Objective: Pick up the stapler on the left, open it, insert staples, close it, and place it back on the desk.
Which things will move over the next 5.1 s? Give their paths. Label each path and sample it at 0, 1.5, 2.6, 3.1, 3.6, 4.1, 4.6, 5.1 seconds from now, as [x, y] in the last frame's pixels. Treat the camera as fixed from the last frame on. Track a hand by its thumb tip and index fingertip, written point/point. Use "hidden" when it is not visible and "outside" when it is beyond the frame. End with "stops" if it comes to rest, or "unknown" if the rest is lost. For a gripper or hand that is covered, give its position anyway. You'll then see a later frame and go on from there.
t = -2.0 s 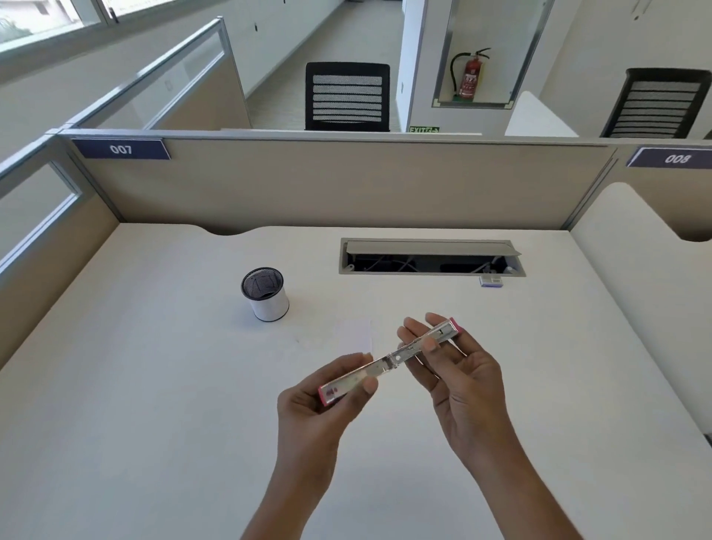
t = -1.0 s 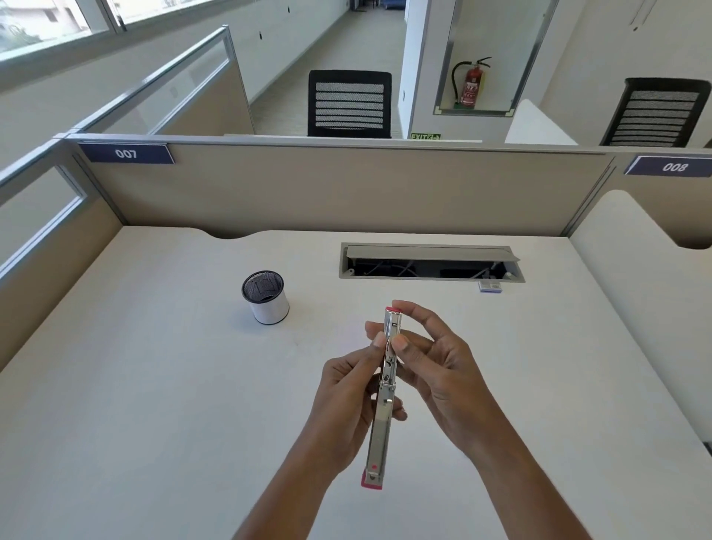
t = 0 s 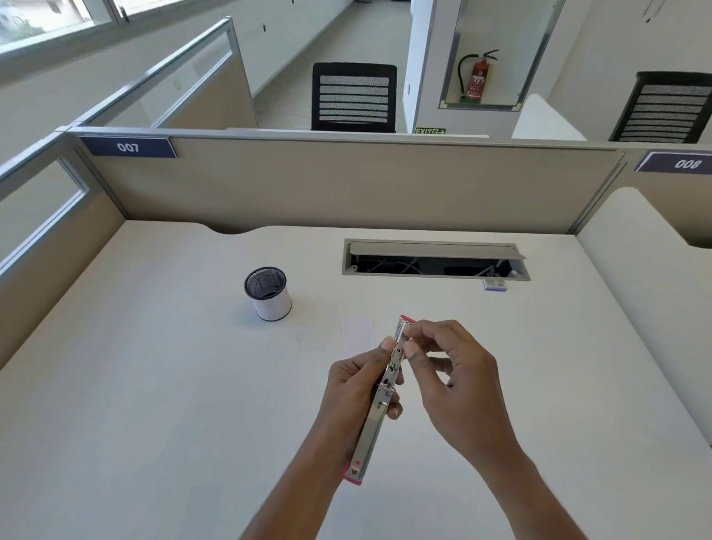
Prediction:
pink and silver stapler: [383, 395] [388, 396] [391, 398] [395, 399] [393, 406] [393, 416] [392, 416] [387, 414]
left hand: [395, 341]/[406, 376] [397, 341]/[414, 365] [403, 332]/[422, 357] [403, 335]/[425, 371] [404, 333]/[422, 373] [402, 343]/[420, 383] [407, 346]/[425, 380] [400, 343]/[417, 378]
right hand: [411, 343]/[403, 334] [410, 367]/[405, 350] [407, 371]/[404, 353] [403, 376]/[410, 359] [394, 381]/[393, 371] [401, 386]/[396, 375] [399, 382]/[399, 381] [400, 382]/[396, 373]

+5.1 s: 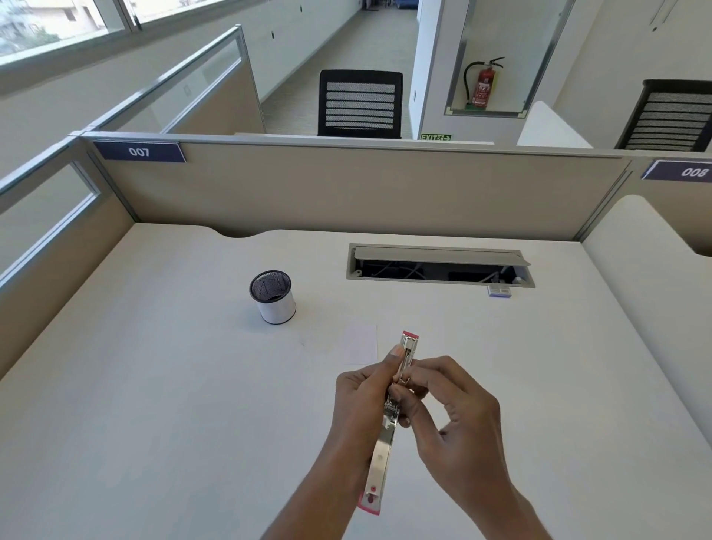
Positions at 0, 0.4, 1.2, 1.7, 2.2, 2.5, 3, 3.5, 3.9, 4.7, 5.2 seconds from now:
pink and silver stapler: [389, 419] [392, 422] [390, 424] [393, 425] [391, 417] [391, 416] [390, 418] [392, 417] [390, 422] [387, 408] [419, 407]
left hand: [403, 348]/[420, 382] [405, 352]/[422, 385] [403, 346]/[417, 388] [406, 346]/[428, 381] [400, 357]/[424, 379] [403, 357]/[416, 381] [403, 355]/[418, 376] [411, 356]/[421, 380] [405, 357]/[421, 380] [406, 361]/[425, 367] [433, 403]/[438, 395]
right hand: [402, 386]/[399, 377] [404, 388]/[401, 381] [398, 391]/[392, 384] [403, 396]/[397, 386] [426, 353]/[416, 329] [425, 358]/[413, 335] [424, 382]/[407, 354] [427, 372]/[412, 350] [426, 393]/[408, 365] [438, 361]/[423, 358] [418, 381]/[397, 369]

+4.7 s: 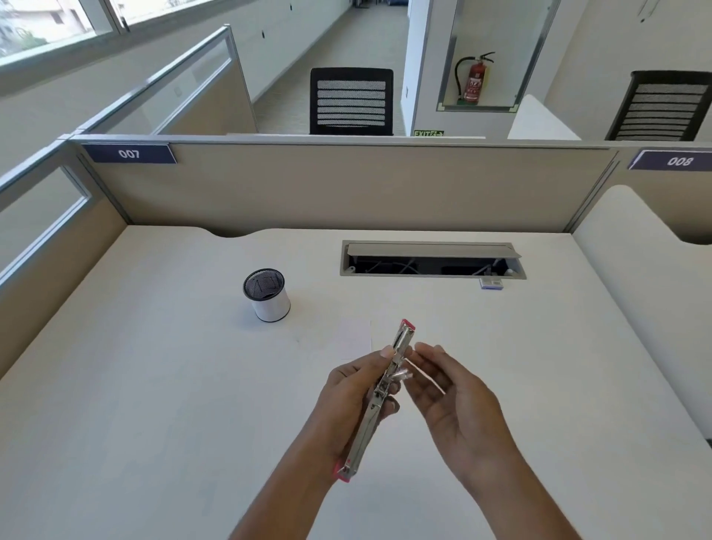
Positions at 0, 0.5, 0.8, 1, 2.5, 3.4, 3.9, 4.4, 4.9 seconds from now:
pink and silver stapler: [377, 397] [410, 397] [393, 412] [380, 401] [387, 377] [356, 385] [354, 385] [351, 387] [347, 386]
small piece of staples: hidden hidden [415, 407] [429, 420] hidden hidden hidden hidden [379, 343]
left hand: [395, 351]/[415, 357] [423, 392]/[429, 384] [420, 380]/[425, 383] [404, 368]/[406, 372] [382, 381]/[394, 386] [359, 386]/[361, 382] [358, 383]/[360, 380] [359, 384]/[359, 382] [384, 362]/[384, 342]
right hand: [428, 351]/[413, 349] [409, 372]/[388, 361] [410, 367]/[396, 362] [415, 387]/[401, 386] [406, 349]/[395, 373] [385, 373]/[384, 391] [382, 372]/[384, 389] [404, 365]/[399, 385] [401, 363]/[390, 348]

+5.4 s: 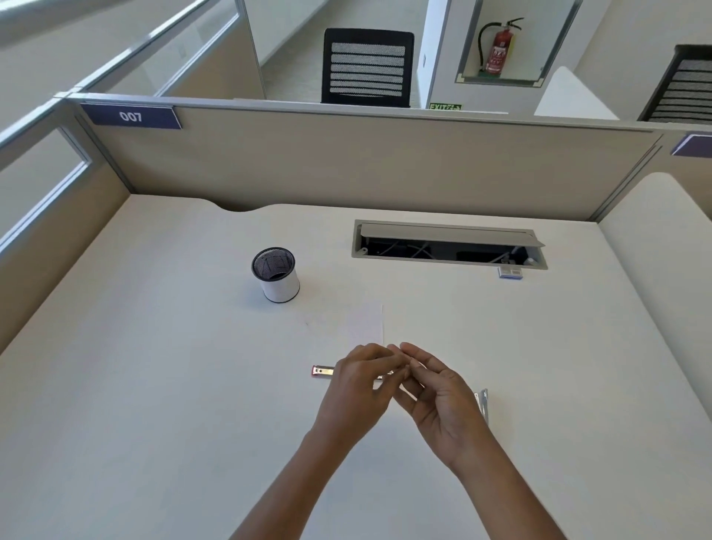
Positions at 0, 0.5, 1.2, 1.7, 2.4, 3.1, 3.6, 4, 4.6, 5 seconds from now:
small piece of staples: [398, 344] [399, 356] [372, 336] [348, 274] [276, 250] hidden hidden hidden hidden hidden
left hand: [402, 368]/[411, 360] [389, 354]/[392, 357] [367, 328]/[377, 343] [294, 303]/[299, 311] [297, 319]/[271, 307] [296, 320]/[274, 311] [352, 282]/[354, 285] [452, 257]/[450, 266] [504, 262]/[498, 273] [504, 265]/[497, 270]
right hand: [408, 365]/[398, 348] [407, 364]/[399, 353] [376, 342]/[374, 333] [350, 281]/[348, 275] [278, 252]/[276, 251] [321, 257]/[317, 256] [451, 275]/[446, 282] [522, 282]/[518, 292] [532, 284]/[532, 284] [519, 285]/[525, 274]

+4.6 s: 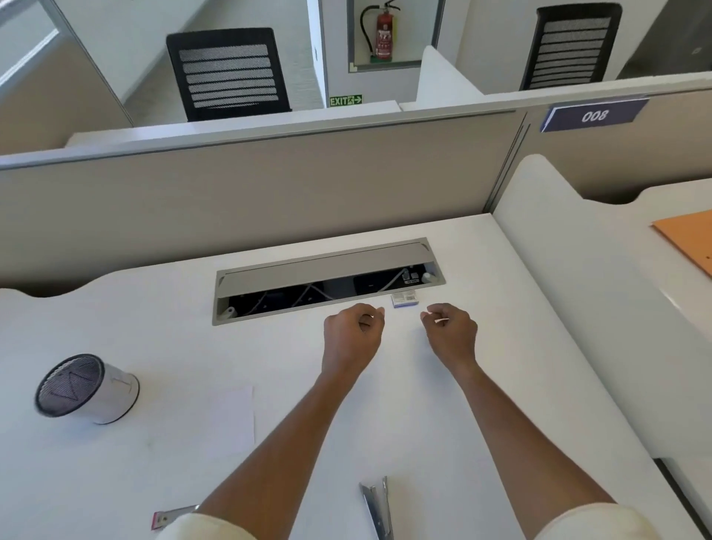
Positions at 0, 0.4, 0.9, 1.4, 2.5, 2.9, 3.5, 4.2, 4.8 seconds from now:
left hand: [379, 307]/[378, 319] [392, 297]/[388, 302] [406, 296]/[396, 296] [399, 295]/[391, 296] [397, 294]/[390, 298] [398, 294]/[391, 298] [400, 293]/[392, 298] [391, 291]/[389, 296] [387, 296]/[390, 296]
right hand: [426, 315]/[427, 313] [417, 313]/[423, 295] [418, 307]/[416, 293] [423, 304]/[423, 291] [419, 295]/[421, 299] [424, 295]/[423, 301] [431, 299]/[424, 303] [431, 308]/[424, 314] [430, 305]/[424, 304]

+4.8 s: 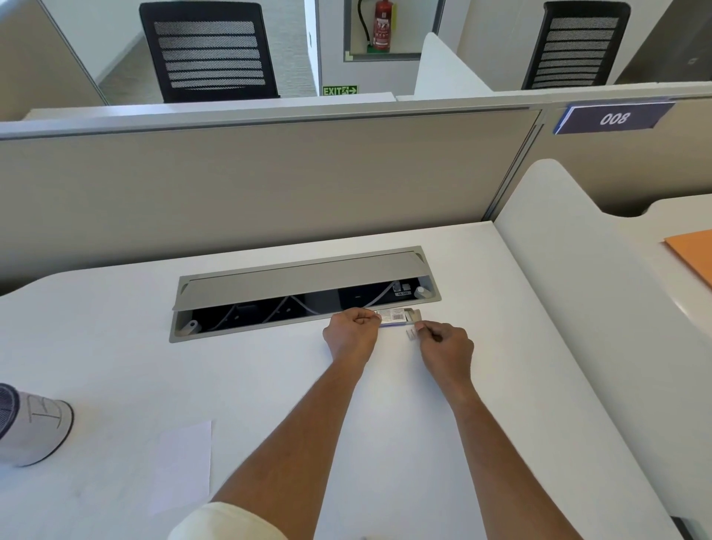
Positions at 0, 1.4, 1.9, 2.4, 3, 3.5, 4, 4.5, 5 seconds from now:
short strip of staples: [411, 334] [411, 334] [411, 334] [411, 334] [411, 334] [411, 334] [411, 334] [405, 336] [330, 376]
left hand: [374, 315]/[377, 315] [376, 315]/[373, 309] [377, 316]/[374, 310] [379, 317]/[375, 311] [380, 317]/[375, 311] [376, 317]/[378, 307] [378, 317]/[375, 309] [377, 334]/[373, 327] [328, 370]/[335, 380]
right hand: [423, 326]/[415, 325] [418, 323]/[410, 302] [423, 325]/[413, 311] [415, 317]/[413, 312] [411, 314]/[410, 311] [417, 313]/[411, 306] [415, 328]/[417, 322] [410, 337]/[409, 337] [335, 377]/[333, 376]

